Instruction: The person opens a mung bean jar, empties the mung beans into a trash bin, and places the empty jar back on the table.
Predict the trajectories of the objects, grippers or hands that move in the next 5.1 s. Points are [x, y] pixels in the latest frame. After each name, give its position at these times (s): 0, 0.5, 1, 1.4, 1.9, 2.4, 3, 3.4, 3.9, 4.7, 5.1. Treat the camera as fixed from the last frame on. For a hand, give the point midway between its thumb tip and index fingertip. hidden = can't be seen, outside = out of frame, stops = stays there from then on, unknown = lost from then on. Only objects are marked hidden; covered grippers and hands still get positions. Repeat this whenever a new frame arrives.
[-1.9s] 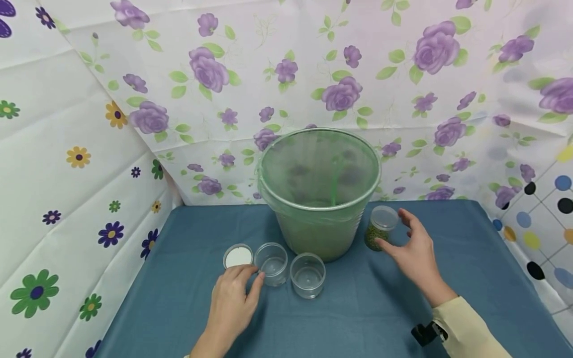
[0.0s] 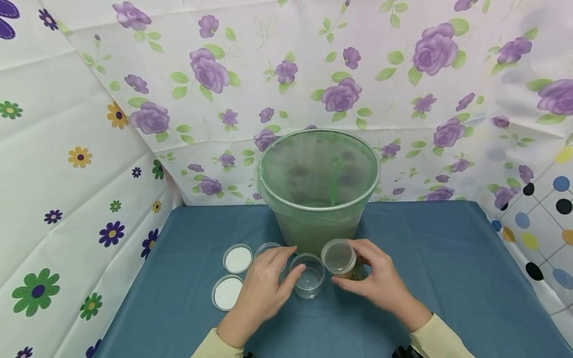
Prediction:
clear plastic mung bean jar: [346, 263] [341, 276] [343, 280] [344, 280] [345, 277] [347, 279] [346, 272] [343, 271] [344, 274] [342, 273] [338, 271]
translucent round jar lid: [338, 256] [324, 271] [324, 276] [325, 277] [326, 274] [329, 277] [331, 268] [327, 265] [326, 271] [326, 269] [324, 263]
left hand: [297, 256] [329, 265] [331, 270] [329, 271] [330, 270] [332, 272] [334, 262] [328, 256] [331, 267] [331, 262] [324, 253]
right hand: [334, 259] [324, 272] [327, 277] [329, 275] [331, 273] [332, 273] [333, 268] [330, 268] [329, 271] [328, 268] [326, 266]

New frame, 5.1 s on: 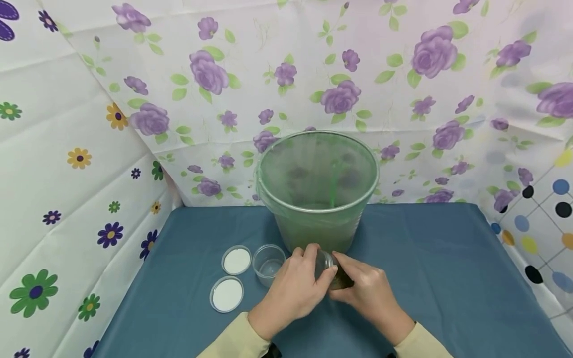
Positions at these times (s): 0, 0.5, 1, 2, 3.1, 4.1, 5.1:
translucent round jar lid: [322, 266] [319, 278] [322, 273] [320, 264] [320, 271] [318, 272] [318, 267]
left hand: [323, 255] [329, 274] [329, 268] [327, 255] [326, 262] [326, 266] [318, 254]

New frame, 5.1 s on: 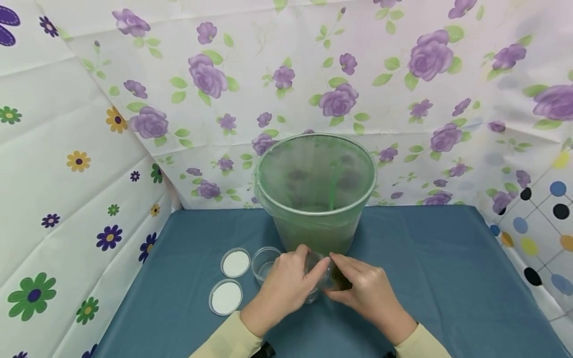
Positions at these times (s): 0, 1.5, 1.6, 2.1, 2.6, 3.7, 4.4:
left hand: [316, 256] [324, 276] [323, 275] [324, 267] [322, 266] [321, 266] [320, 274]

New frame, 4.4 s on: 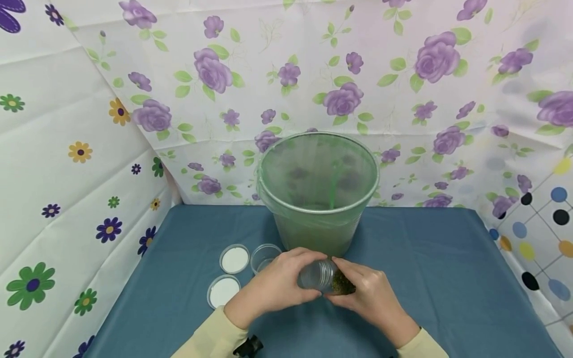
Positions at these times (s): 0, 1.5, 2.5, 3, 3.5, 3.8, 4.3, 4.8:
clear plastic mung bean jar: [335, 278] [346, 264] [354, 260] [355, 260] [355, 260] [355, 259] [366, 249] [380, 241]
translucent round jar lid: [312, 275] [276, 253] [240, 273] [253, 299] stops
left hand: [320, 272] [279, 247] [242, 267] [254, 294] [258, 297] [260, 298] [248, 288] [238, 236]
right hand: [325, 276] [338, 262] [345, 258] [347, 258] [347, 259] [346, 258] [358, 248] [372, 241]

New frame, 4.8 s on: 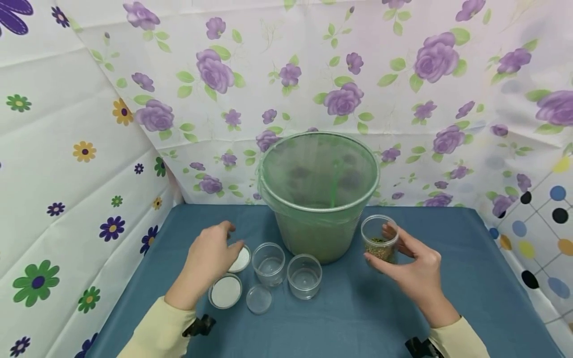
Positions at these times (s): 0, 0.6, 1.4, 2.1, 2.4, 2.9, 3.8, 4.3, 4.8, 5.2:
clear plastic mung bean jar: [381, 240] [378, 240] [382, 237] [405, 195] [409, 176] [412, 152] [398, 133] [391, 138] [389, 141] [386, 142]
left hand: [239, 235] [249, 164] [262, 168] stops
right hand: [373, 240] [371, 239] [375, 237] [394, 202] [397, 179] [400, 156] [389, 137] [380, 139] [381, 142] [379, 144]

